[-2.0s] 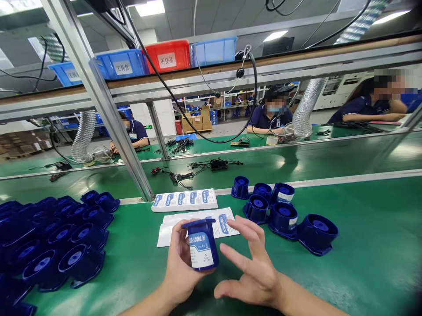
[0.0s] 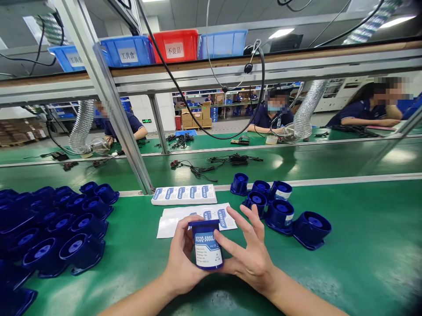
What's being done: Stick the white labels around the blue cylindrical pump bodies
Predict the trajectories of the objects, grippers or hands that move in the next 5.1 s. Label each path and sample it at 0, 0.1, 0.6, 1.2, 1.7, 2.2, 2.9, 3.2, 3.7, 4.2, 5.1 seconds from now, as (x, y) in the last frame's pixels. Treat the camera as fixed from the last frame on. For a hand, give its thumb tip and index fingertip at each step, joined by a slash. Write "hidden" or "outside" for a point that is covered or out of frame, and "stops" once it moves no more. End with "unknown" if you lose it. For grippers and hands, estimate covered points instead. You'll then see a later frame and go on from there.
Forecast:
blue cylindrical pump body with label: (207, 244) (207, 243) (194, 225) (204, 231) (239, 213) (252, 207) (256, 207) stops
plain blue cylindrical pump body: (81, 252) (81, 252) (81, 252) (81, 252) (81, 252) (81, 252) (81, 252) (81, 252) (81, 252) (92, 256) (218, 253)
white and blue label: hidden hidden hidden hidden (194, 223) (194, 223) (211, 236) (222, 240) (217, 222) (215, 220) (218, 194)
white label backing sheet: (195, 220) (195, 220) (195, 220) (195, 220) (203, 224) (200, 224) (216, 238) (206, 238) (196, 221) (186, 221) (186, 221)
left hand: (221, 269)/(199, 222) (220, 270)/(198, 221) (209, 241)/(184, 210) (215, 250)/(194, 210) (189, 223)/(188, 207) (186, 233)/(188, 216) (197, 231)/(207, 223) (187, 219)/(196, 212) (174, 210)/(175, 202) (97, 252)/(93, 236) (227, 284)/(205, 221)
right hand: (214, 259)/(214, 235) (215, 260)/(216, 236) (217, 290)/(212, 285) (218, 257)/(218, 235) (232, 218)/(237, 197) (247, 205)/(247, 192) (216, 228)/(212, 227) (217, 242)/(212, 247) (225, 225)/(220, 218) (215, 242)/(208, 220) (242, 247)/(226, 204)

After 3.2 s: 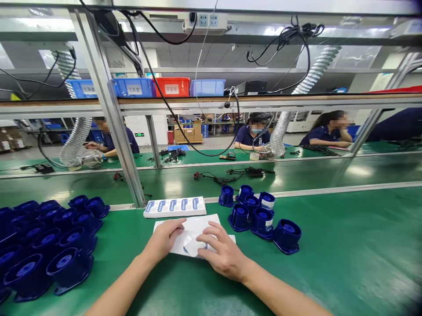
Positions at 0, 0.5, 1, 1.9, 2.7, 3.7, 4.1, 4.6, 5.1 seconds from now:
plain blue cylindrical pump body: (70, 268) (70, 268) (81, 272) (205, 257) (206, 258) (195, 248) (192, 237) (195, 249) (188, 236)
white and blue label: (210, 248) (205, 231) (204, 229) (206, 205) (215, 206) (208, 228) (186, 272) (226, 211) (213, 232)
white label backing sheet: (195, 245) (187, 231) (177, 232) stops
left hand: (178, 229)/(187, 222) (166, 222)/(167, 214) (88, 266)/(84, 249) (212, 284)/(195, 229) (212, 278)/(195, 237) (201, 264)/(188, 226) (200, 254)/(184, 224) (205, 272)/(187, 226) (198, 248)/(177, 220)
right hand: (204, 248)/(200, 253) (212, 233)/(208, 226) (203, 249)/(197, 228) (224, 247)/(212, 212) (211, 254)/(220, 212) (206, 293)/(214, 233) (209, 293)/(196, 272) (225, 265)/(230, 218) (220, 269)/(221, 231)

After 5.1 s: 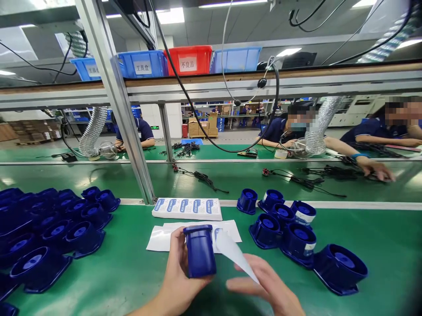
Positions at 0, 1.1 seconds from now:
white and blue label: (235, 253) (208, 287)
left hand: (213, 272)/(188, 228) (215, 279)/(195, 237)
right hand: outside/(252, 266) outside/(219, 296)

